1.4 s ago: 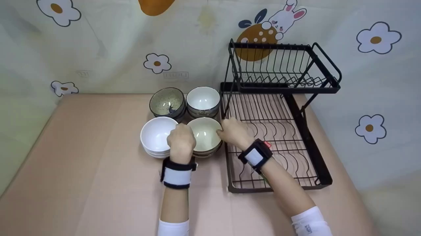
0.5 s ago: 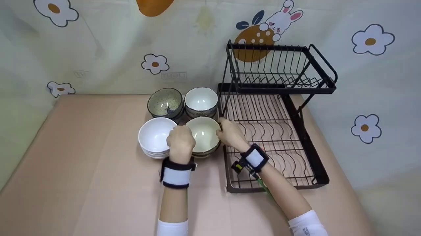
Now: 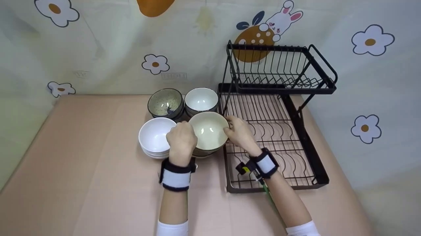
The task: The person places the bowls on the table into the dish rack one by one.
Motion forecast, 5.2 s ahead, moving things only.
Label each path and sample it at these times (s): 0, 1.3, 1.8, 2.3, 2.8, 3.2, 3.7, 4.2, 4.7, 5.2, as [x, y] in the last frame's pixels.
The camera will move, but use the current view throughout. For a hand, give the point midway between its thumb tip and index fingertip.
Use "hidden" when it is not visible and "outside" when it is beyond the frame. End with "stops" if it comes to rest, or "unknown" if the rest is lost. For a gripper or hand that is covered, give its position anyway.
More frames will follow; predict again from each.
cream bowl with leaf pattern: [209, 131] [234, 128] [241, 128] [250, 123] [256, 119] [258, 113] [251, 104] [240, 103] stops
left hand: [185, 134] [210, 132] [219, 129] [222, 138] stops
right hand: [223, 125] [245, 121] [251, 119] [263, 116] [267, 113] [264, 108] [247, 106] [235, 108] [231, 106] [231, 104]

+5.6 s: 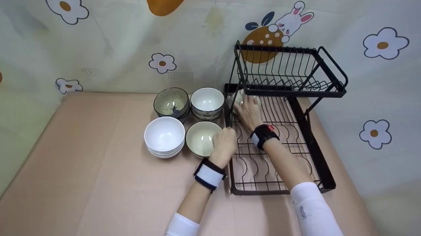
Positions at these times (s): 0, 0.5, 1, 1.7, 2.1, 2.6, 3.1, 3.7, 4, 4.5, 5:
cream bowl with leaf pattern: [204, 139] [204, 139] [204, 139] [204, 139] [204, 139] [205, 139] [204, 138] [205, 138] [213, 136] [232, 134] [250, 133]
left hand: [229, 138] [229, 137] [229, 137] [228, 138] [226, 136] [211, 156] [206, 158] [205, 160] [210, 160] [223, 159] [238, 153]
right hand: [235, 103] [232, 103] [232, 103] [234, 108] [234, 110] [217, 122] [216, 128] [218, 129] [226, 127] [242, 125] [258, 129]

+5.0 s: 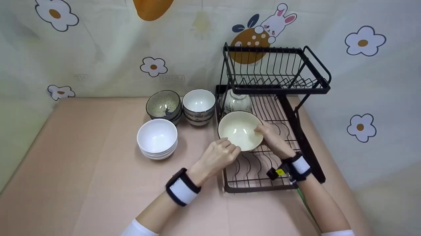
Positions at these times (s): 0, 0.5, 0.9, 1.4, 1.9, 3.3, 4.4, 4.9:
cream bowl with leaf pattern: [241, 131] [257, 129] [267, 129] [274, 125] [277, 117] [283, 103] [268, 104] [265, 105]
left hand: [230, 151] [234, 141] [229, 136] [220, 143] stops
right hand: [249, 128] [266, 127] [277, 128] [287, 123] [289, 109] [274, 100] [260, 102] [251, 106]

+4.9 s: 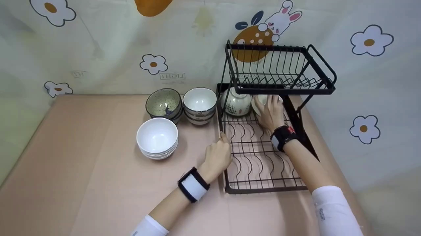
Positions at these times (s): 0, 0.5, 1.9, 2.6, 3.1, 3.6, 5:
left hand: [222, 144] [222, 144] [223, 145] [222, 144] [223, 145] [222, 144] [214, 126]
right hand: [253, 105] [251, 104] [252, 102] [251, 104] [250, 105] [254, 104] [242, 134]

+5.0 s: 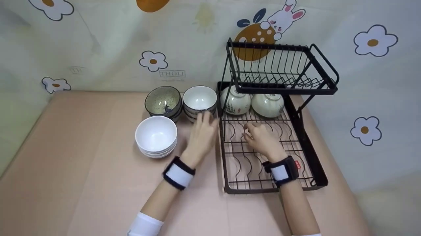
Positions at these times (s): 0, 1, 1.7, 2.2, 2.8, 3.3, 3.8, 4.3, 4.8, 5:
white bowl with dark rim: [200, 100] [200, 99] [201, 99] [205, 105] [242, 120] [256, 127] [257, 123] [258, 122] [251, 122] [247, 121]
left hand: [214, 125] [198, 115] [197, 114] [200, 119] [232, 133] [246, 141] [242, 131] [222, 131] stops
right hand: [242, 134] [240, 135] [240, 133] [242, 128] [261, 121] [261, 121] [265, 118] [268, 116] [255, 113] [249, 115]

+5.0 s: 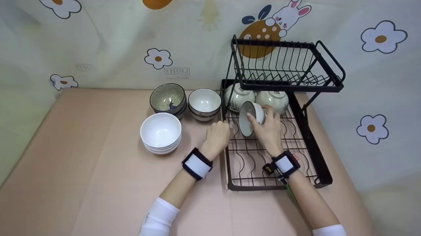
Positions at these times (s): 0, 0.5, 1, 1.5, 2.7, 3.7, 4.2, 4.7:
white bowl with dark rim: [251, 118] [246, 119] [244, 120] [244, 123] [244, 123] [244, 123] [244, 123] hidden
white bowl with dark rim: [205, 102] [205, 102] [205, 102] [205, 102] [205, 103] [209, 103] [233, 120] [253, 123]
left hand: [226, 131] [223, 130] [224, 129] [213, 110] [203, 115] [206, 118] [221, 132] [239, 137]
right hand: [253, 112] [244, 119] [241, 119] [256, 111] [261, 116] [263, 115] [266, 111] [264, 111]

